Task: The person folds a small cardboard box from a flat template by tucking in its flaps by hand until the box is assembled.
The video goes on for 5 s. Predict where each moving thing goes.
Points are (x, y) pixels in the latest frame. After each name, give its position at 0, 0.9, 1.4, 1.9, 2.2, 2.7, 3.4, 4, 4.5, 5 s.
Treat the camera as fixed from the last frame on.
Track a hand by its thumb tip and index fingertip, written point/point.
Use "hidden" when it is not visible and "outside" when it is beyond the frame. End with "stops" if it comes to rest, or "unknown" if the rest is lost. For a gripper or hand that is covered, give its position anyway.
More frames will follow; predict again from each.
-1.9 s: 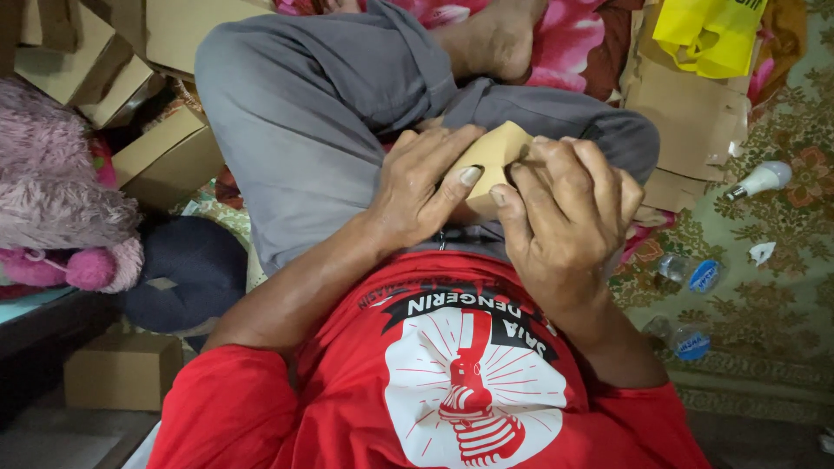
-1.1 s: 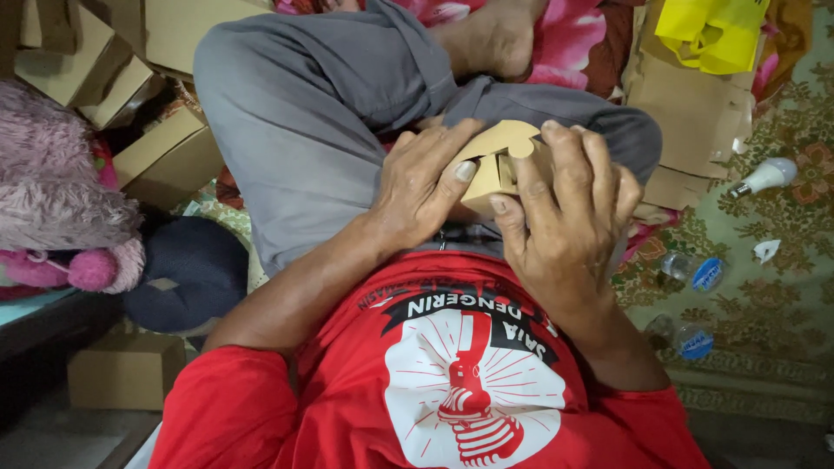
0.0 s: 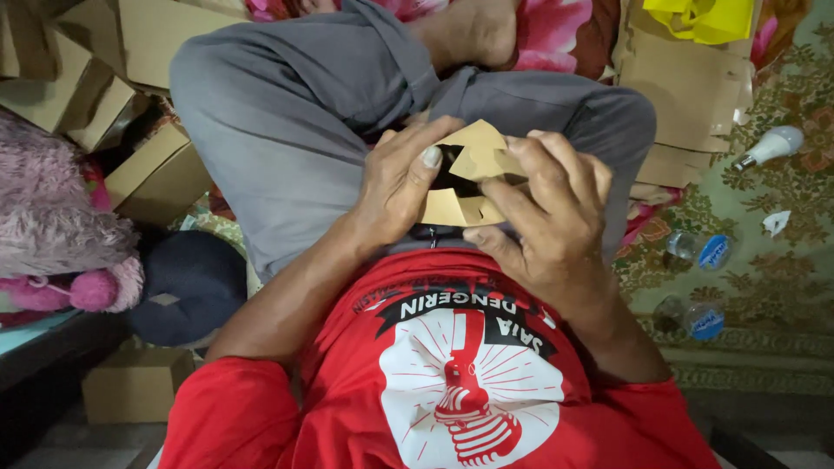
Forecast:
small brown cardboard box: (472, 176) (484, 203) (472, 205) (482, 202) (490, 201) (481, 209) (470, 204) (474, 197) (504, 189) (502, 186)
left hand: (432, 154)/(457, 128) (437, 177)/(466, 139) (442, 187)/(457, 142) (451, 190)/(501, 176) (452, 210)/(498, 167) (452, 175)/(482, 141) (457, 129)/(470, 109) (465, 121)/(478, 101) (489, 154)/(490, 139) (478, 162)/(490, 142)
right hand: (471, 238)/(485, 181) (501, 255)/(535, 181) (495, 248)/(503, 205) (499, 234)/(496, 210) (487, 240)/(483, 234) (486, 262)/(473, 253) (485, 277)/(474, 271) (484, 276)/(475, 272) (517, 222)/(514, 219) (501, 224)/(501, 200)

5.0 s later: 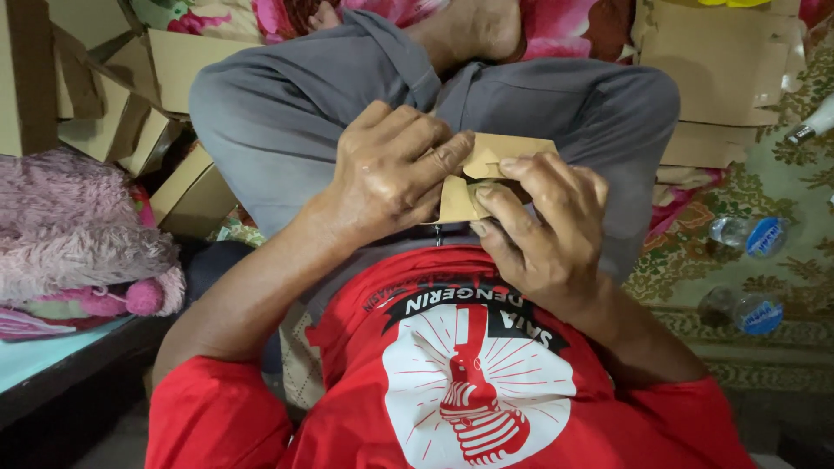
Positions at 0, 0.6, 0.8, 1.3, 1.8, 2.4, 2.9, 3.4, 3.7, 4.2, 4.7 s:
small brown cardboard box: (485, 179) (489, 170) (485, 170) (479, 164) (481, 161) (487, 161) (474, 158) (489, 152) (490, 152) (484, 159) (484, 162)
left hand: (458, 156)/(470, 135) (461, 150)/(473, 135) (460, 142)/(469, 133) (453, 149)/(465, 132) (439, 141)/(460, 124) (462, 137)/(472, 126) (401, 131)/(396, 100) (414, 123)/(438, 98) (423, 102)/(450, 77) (451, 153)/(478, 141) (458, 175)/(469, 141)
right hand: (485, 217)/(486, 193) (457, 235)/(458, 200) (472, 213)/(477, 196) (490, 184)/(496, 163) (457, 206)/(476, 178) (470, 200)/(489, 180) (485, 175)/(506, 159) (516, 171)/(537, 152) (511, 167)/(533, 154) (488, 185)/(507, 153) (485, 193)/(510, 159)

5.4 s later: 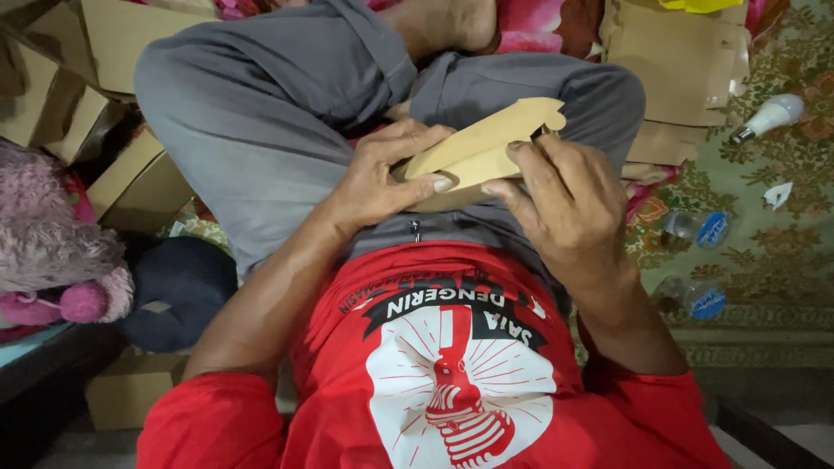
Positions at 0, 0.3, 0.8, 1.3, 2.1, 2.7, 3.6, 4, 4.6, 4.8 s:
small brown cardboard box: (478, 156) (483, 151) (485, 152) (481, 155) (380, 150) (403, 198) (415, 200) (456, 185) (460, 174) (463, 180)
left hand: (448, 183)/(451, 134) (458, 216)/(454, 131) (442, 177)/(441, 126) (437, 155)/(445, 105) (365, 121)/(402, 105) (407, 144)/(441, 128) (384, 158)/(431, 113) (440, 278)/(429, 143) (462, 241)/(453, 175) (482, 264)/(455, 182)
right hand: (487, 183)/(516, 148) (488, 181)/(535, 141) (517, 155)/(571, 98) (498, 169)/(532, 131) (370, 221)/(388, 170) (424, 214)/(461, 181) (461, 156)/(455, 162) (500, 129)/(506, 122) (511, 129)/(499, 126) (512, 134)/(507, 128)

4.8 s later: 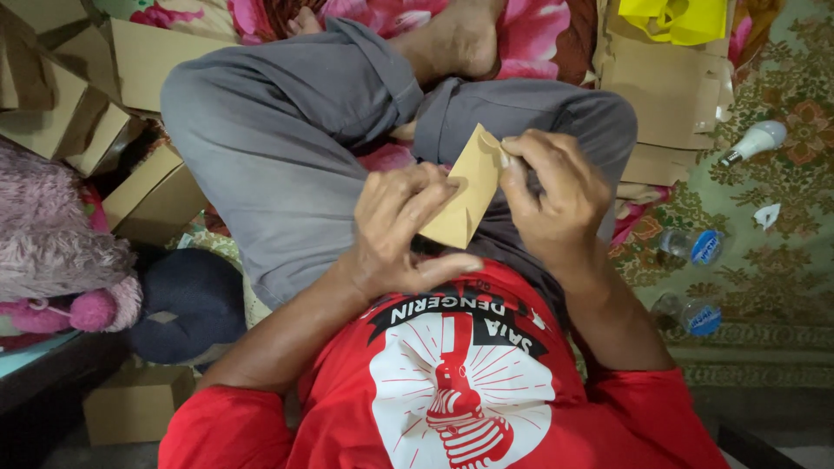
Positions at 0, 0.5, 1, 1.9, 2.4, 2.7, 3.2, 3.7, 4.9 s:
small brown cardboard box: (465, 190) (452, 189) (451, 188) (464, 185) (473, 193) (482, 205) (489, 210) stops
left hand: (483, 269)/(458, 192) (431, 219)/(418, 164) (426, 214)/(418, 159) (455, 206)/(437, 169) (465, 224)/(448, 184) (477, 241)/(468, 208) (481, 243)/(475, 210) (483, 238)/(475, 206) (490, 242)/(487, 212)
right hand: (511, 149)/(507, 143) (500, 185)/(512, 144) (492, 190)/(506, 141) (511, 187)/(506, 164) (529, 206)/(514, 192) (528, 212)/(519, 198) (535, 221)/(521, 197) (537, 228)/(524, 208) (534, 222)/(540, 212)

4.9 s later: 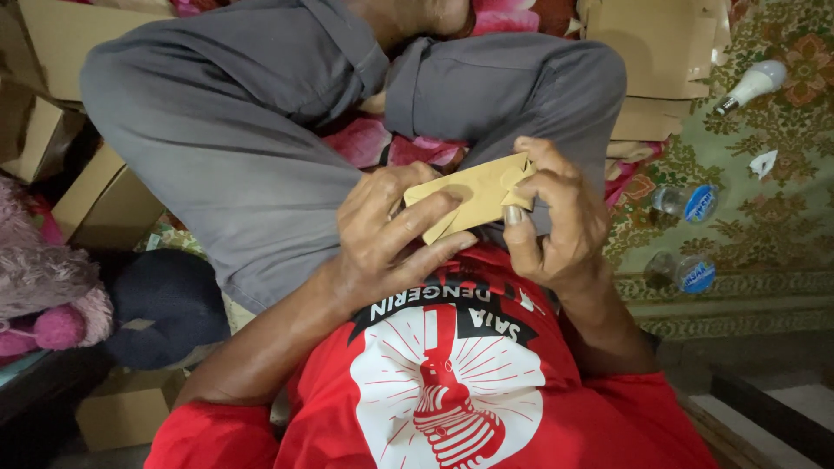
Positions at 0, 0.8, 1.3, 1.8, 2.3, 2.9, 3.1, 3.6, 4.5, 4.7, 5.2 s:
left hand: (469, 233)/(462, 201) (477, 237)/(461, 174) (470, 238)/(460, 176) (475, 237)/(464, 171) (474, 233)/(464, 171) (476, 226)/(459, 162) (481, 229)/(465, 165) (477, 234)/(465, 171) (487, 232)/(462, 175) (482, 230)/(459, 174) (475, 231)/(452, 177)
right hand: (516, 207)/(522, 194) (514, 205)/(512, 188) (503, 212)/(512, 183) (504, 212)/(514, 181) (508, 204)/(506, 186) (511, 195)/(516, 170) (513, 192)/(516, 171) (518, 186)/(528, 162) (500, 188)/(503, 140) (496, 188)/(500, 141) (494, 172)/(506, 137)

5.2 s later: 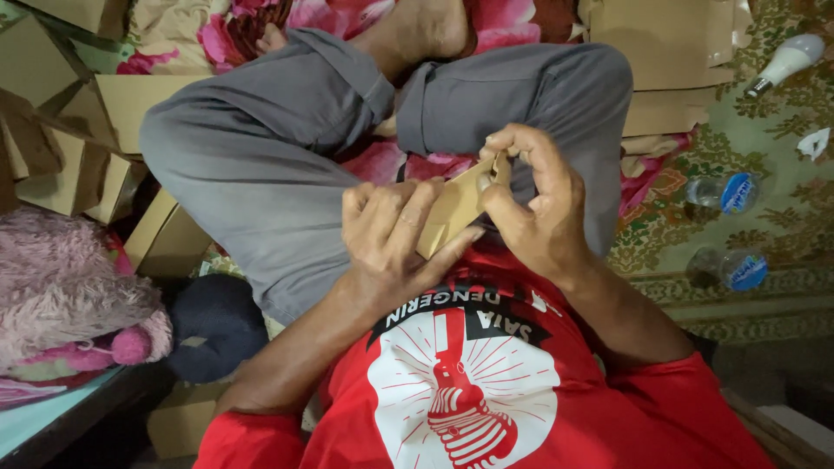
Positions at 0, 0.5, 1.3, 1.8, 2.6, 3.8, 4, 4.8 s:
left hand: (472, 234)/(442, 185) (476, 232)/(447, 187) (474, 234)/(445, 181) (474, 234)/(445, 176) (473, 222)/(447, 163) (474, 215)/(439, 169) stops
right hand: (486, 177)/(493, 144) (482, 176)/(477, 141) (497, 168)/(504, 148) (494, 179)/(514, 165) (493, 178)/(500, 166) (503, 189)/(480, 186) (498, 185)/(479, 185) (497, 182)/(483, 183)

